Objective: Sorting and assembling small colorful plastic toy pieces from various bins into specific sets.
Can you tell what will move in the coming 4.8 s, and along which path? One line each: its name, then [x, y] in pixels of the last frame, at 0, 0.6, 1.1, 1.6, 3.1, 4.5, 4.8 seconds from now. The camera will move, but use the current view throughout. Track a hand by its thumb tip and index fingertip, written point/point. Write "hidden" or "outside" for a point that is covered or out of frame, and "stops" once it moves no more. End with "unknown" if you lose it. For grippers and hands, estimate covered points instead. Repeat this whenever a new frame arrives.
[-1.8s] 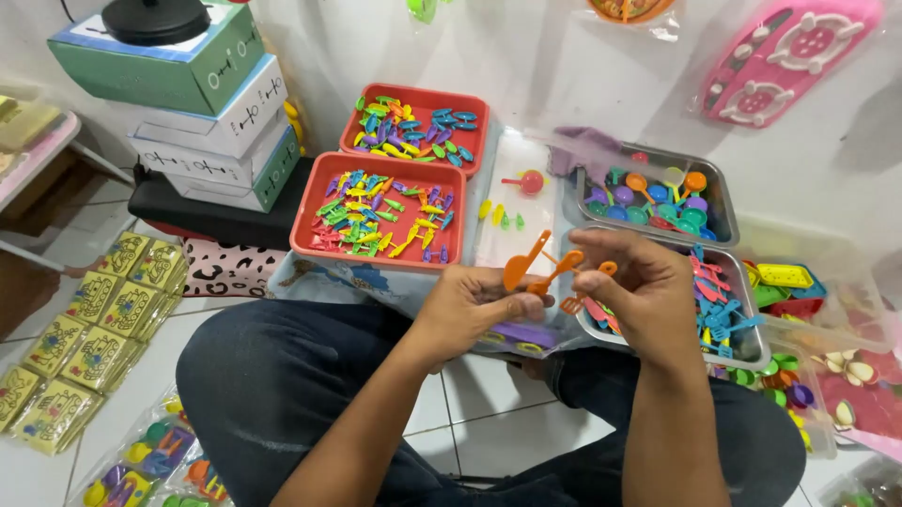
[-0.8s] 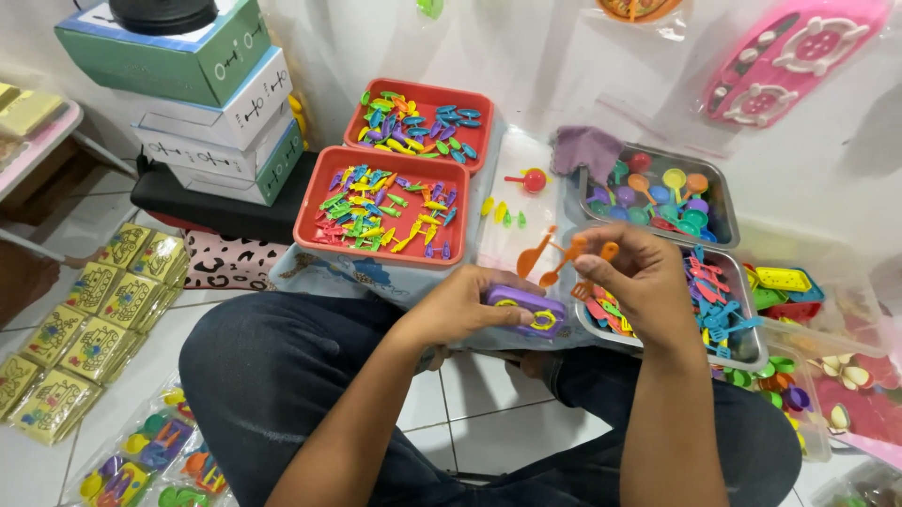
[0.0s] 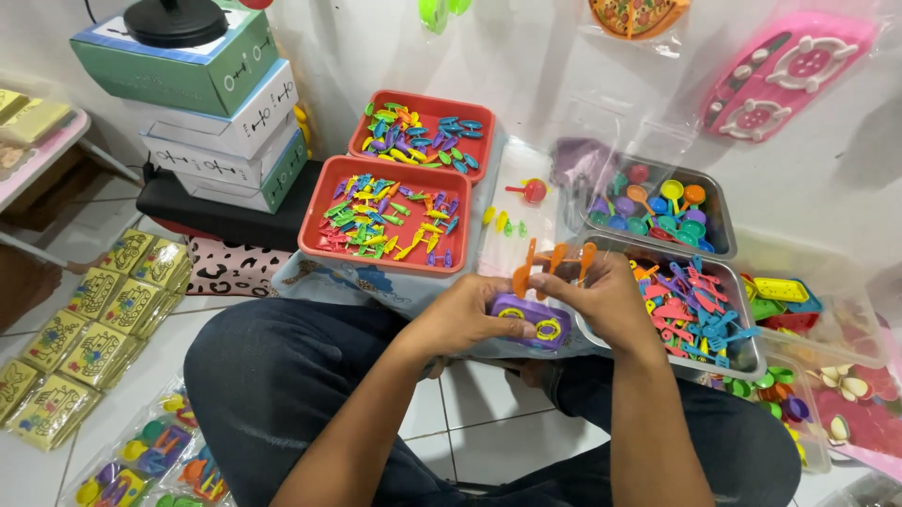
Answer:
clear plastic bag: [585, 218] [581, 222] [580, 229] [577, 236] [577, 237] [558, 228] [546, 224]
purple toy stove: [530, 323] [526, 318] [524, 320] [520, 324] [524, 308] [522, 289] [513, 288]
orange toy cutlery set: [554, 265] [547, 269] [542, 281] [538, 278] [541, 271] [521, 263] [546, 272]
left hand: [531, 337]/[525, 318] [530, 332]/[529, 305] [527, 334]/[528, 303] [523, 340]/[523, 308] [516, 336]/[519, 304] [521, 313]/[525, 269] [515, 312]/[518, 263]
right hand: [533, 285]/[544, 279] [522, 293]/[532, 284] [564, 273]/[568, 256] [563, 275]/[572, 222] [565, 273]/[574, 232] [558, 260]/[558, 248] [534, 291]/[537, 260]

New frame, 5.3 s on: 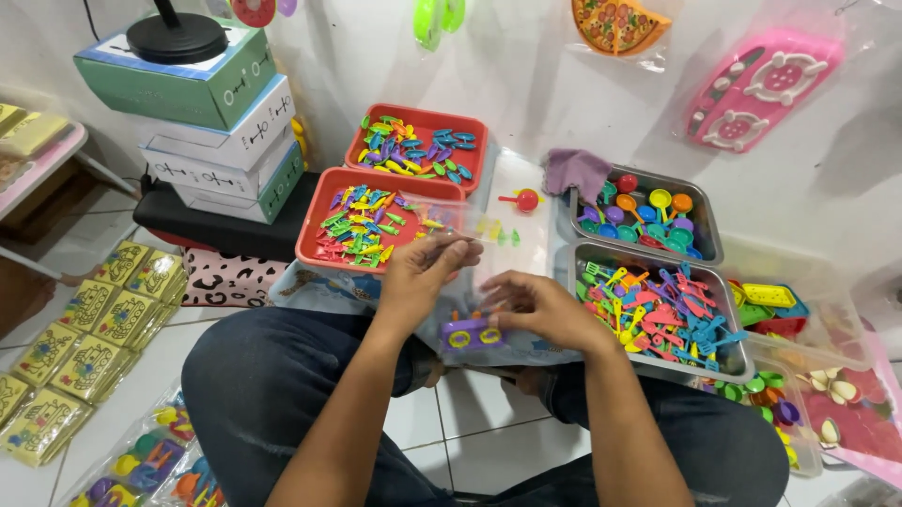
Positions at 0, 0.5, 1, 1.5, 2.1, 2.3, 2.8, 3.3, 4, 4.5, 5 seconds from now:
clear plastic bag: [475, 279] [453, 277] [450, 274] [463, 272] [485, 259] [485, 265] [482, 282] [489, 288] [501, 299] [499, 299] [513, 282]
purple toy stove: [474, 335] [446, 315] [443, 315] [448, 316] [475, 311] [477, 333] [465, 339] [471, 333] [474, 342] [482, 345] [492, 335]
orange toy cutlery set: [476, 314] [450, 299] [448, 301] hidden hidden hidden hidden hidden hidden hidden hidden
pair of yellow toy vegetables: [488, 230] [488, 230] [486, 222] [500, 218] [488, 264] [506, 266] [517, 279] [532, 264] [517, 284] [506, 274] [518, 273]
left hand: [461, 247]/[469, 239] [454, 246]/[459, 237] [453, 251]/[458, 244] [459, 245]/[466, 239] [497, 274]/[494, 252] [484, 258]/[491, 253] [494, 271]/[503, 258] [501, 277]/[503, 264] [521, 302]/[520, 282] [508, 284]/[509, 266] [516, 311]/[520, 300]
right hand: [489, 326]/[481, 290] [538, 240]/[542, 224] [503, 227]/[485, 216] [516, 238]/[513, 190] [498, 279]/[507, 241] [525, 266]/[527, 247] [540, 276]/[538, 263] [559, 265]/[565, 249] [545, 281]/[551, 279] [513, 294]/[516, 266] [541, 272]/[542, 239]

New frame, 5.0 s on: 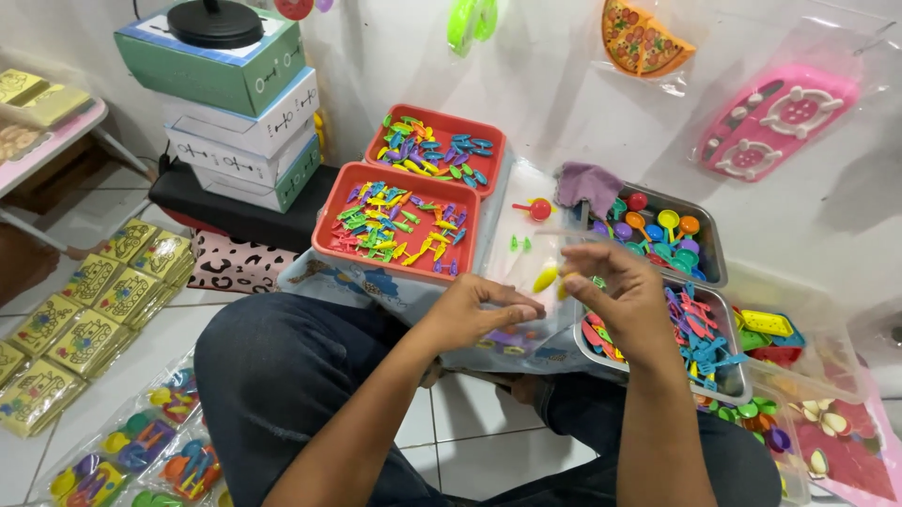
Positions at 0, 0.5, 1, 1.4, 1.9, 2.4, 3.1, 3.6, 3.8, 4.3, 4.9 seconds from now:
clear plastic bag: [533, 292] [550, 269] [534, 266] [535, 267] [544, 253] [553, 259] [537, 282] [542, 269] [545, 269] [546, 259] [539, 272]
purple toy stove: [507, 342] [521, 341] [524, 348] [529, 349] [529, 334] [529, 333] [524, 318] [521, 307] stops
orange toy cutlery set: hidden hidden [543, 329] [547, 329] [532, 309] hidden hidden hidden hidden hidden hidden
pair of yellow toy vegetables: [552, 282] [552, 293] [537, 283] [538, 281] [543, 278] [555, 305] [542, 299] [543, 294] [544, 299] [535, 303] [530, 301]
left hand: [534, 320]/[538, 309] [538, 331]/[542, 308] [540, 314]/[544, 307] [540, 322]/[546, 308] [537, 334]/[544, 300] [529, 327]/[539, 303] [523, 325]/[527, 290] [523, 312]/[531, 276] [524, 308]/[533, 281] [527, 303]/[536, 276] [529, 318]/[531, 285]
right hand: [562, 283]/[565, 251] [555, 285]/[554, 273] [543, 289]/[542, 269] [546, 282]/[543, 262] [554, 264]/[547, 254] [558, 274]/[552, 247] [558, 295]/[553, 279] [562, 282]/[561, 269] [555, 287]/[557, 284] [554, 284]/[555, 276] [541, 283]/[544, 269]

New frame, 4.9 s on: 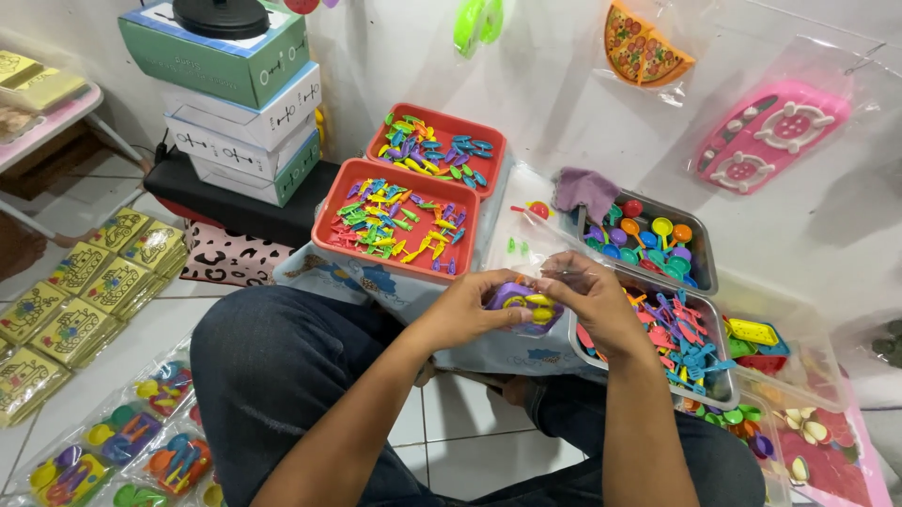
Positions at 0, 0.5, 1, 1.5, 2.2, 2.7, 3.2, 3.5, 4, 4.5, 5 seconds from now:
clear plastic bag: [538, 275] [541, 274] [531, 287] [505, 273] [492, 277] [519, 304] [523, 301] [523, 311] stops
purple toy stove: [523, 306] [525, 302] [521, 320] [487, 319] [471, 325] [499, 335] [497, 334] [500, 343] stops
pair of yellow toy vegetables: [528, 303] [532, 302] [517, 327] [483, 326] [468, 333] [497, 344] [492, 341] [495, 349] [496, 352] stops
pair of green toy vegetables: [517, 246] [517, 246] [517, 246] [517, 246] [541, 276] [558, 297] [564, 270] [562, 273] [561, 286] [555, 284] [548, 295]
left hand: [528, 320]/[530, 288] [530, 305]/[532, 285] [522, 295]/[525, 263] [509, 270]/[517, 259] [506, 275]/[513, 263] [528, 298]/[537, 286] [531, 291]/[537, 285] [540, 311]/[544, 300] [546, 306]/[550, 293] [544, 312]/[548, 297] [540, 302]/[545, 292]
right hand: [540, 286]/[543, 272] [540, 293]/[546, 264] [551, 278]/[536, 279] [568, 271]/[555, 258] [536, 233]/[535, 223] [569, 304]/[559, 305] [572, 283]/[571, 268] [577, 276]/[570, 269] [576, 289]/[569, 286] [573, 284]/[565, 285] [565, 291]/[560, 297]

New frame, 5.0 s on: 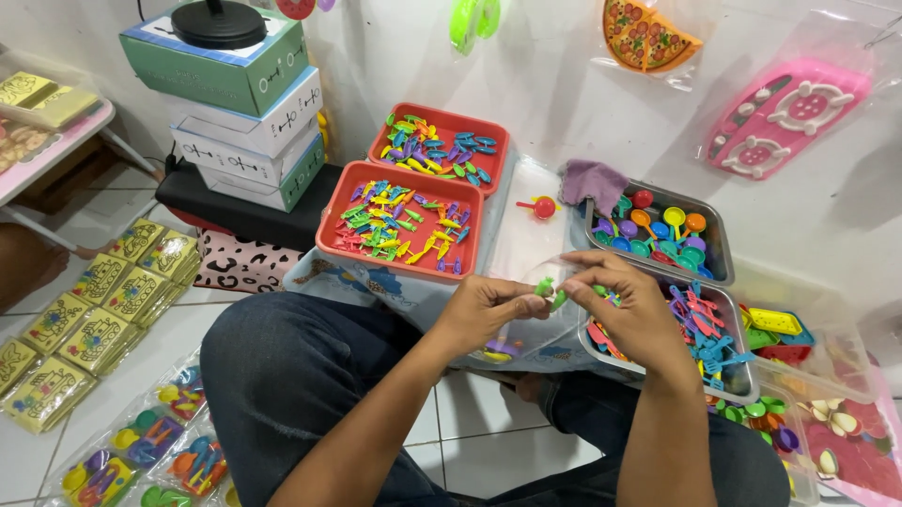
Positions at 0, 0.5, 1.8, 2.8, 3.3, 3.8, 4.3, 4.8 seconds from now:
clear plastic bag: [521, 313] [521, 312] [539, 275] [555, 268] [563, 268] [566, 267] [579, 254] [573, 232]
purple toy stove: [499, 348] [503, 347] [521, 342] [530, 335] [531, 335] [533, 334] [534, 311] [533, 299]
pair of yellow toy vegetables: [496, 356] [499, 357] [520, 347] [527, 339] [534, 342] [537, 342] [541, 318] [538, 302]
pair of green toy vegetables: [550, 292] [543, 285] [531, 285] [533, 286] [531, 289] [533, 299] [529, 297] [513, 293]
left hand: [541, 300]/[547, 289] [541, 296]/[547, 289] [540, 317]/[545, 304] [538, 318]/[546, 303] [528, 339]/[539, 307] [532, 339]/[545, 308] [528, 332]/[538, 298] [528, 306]/[535, 286]
right hand: [567, 288]/[561, 294] [547, 301]/[551, 271] [547, 292]/[546, 271] [545, 292]/[546, 275] [551, 291]/[545, 278] [546, 294]/[546, 282] [549, 280]/[545, 269] [554, 267]/[551, 250]

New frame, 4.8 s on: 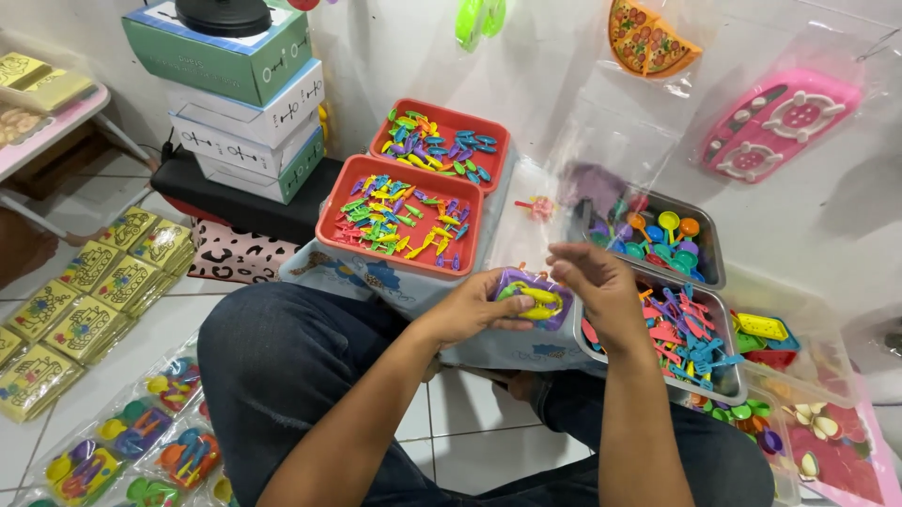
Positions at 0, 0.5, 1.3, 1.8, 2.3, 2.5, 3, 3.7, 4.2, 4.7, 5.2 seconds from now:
clear plastic bag: [575, 232] [546, 260] [495, 267] [497, 253] [501, 263] [521, 280] [521, 298] [524, 323] [522, 316] [510, 305] [516, 304]
purple toy stove: [533, 299] [527, 328] [474, 300] [474, 309] [480, 312] [495, 326] [502, 334] [505, 348] [505, 346] [504, 334] [506, 333]
pair of yellow toy vegetables: [538, 301] [527, 335] [472, 309] [471, 318] [475, 320] [489, 334] [498, 342] [499, 356] [502, 356] [504, 344] [506, 343]
pair of green toy vegetables: [513, 292] [510, 326] hidden hidden hidden hidden hidden hidden hidden hidden hidden
small red toy pan: [540, 207] [540, 207] [531, 212] [511, 242] stops
small yellow toy pot: [543, 207] [543, 207] [537, 202] [539, 204] [629, 235] [572, 290] [604, 269] [564, 283] [549, 283] [517, 274] [529, 278]
left hand: [528, 305]/[535, 285] [521, 272]/[528, 245] [492, 243]/[502, 238] [492, 248]/[500, 241] [500, 255]/[511, 248] [519, 277]/[531, 270] [531, 285]/[537, 276] [547, 311]/[547, 297] [544, 309]/[545, 288] [528, 278]/[529, 253] [535, 297]/[537, 270]
right hand: [555, 267]/[553, 249] [548, 296]/[542, 294] [523, 221]/[538, 213] [537, 200]/[558, 193] [642, 225]/[628, 220] [575, 285]/[570, 275] [599, 261]/[610, 254] [563, 276]/[571, 270] [555, 281]/[556, 274] [534, 302]/[546, 277] [549, 277]/[558, 266]

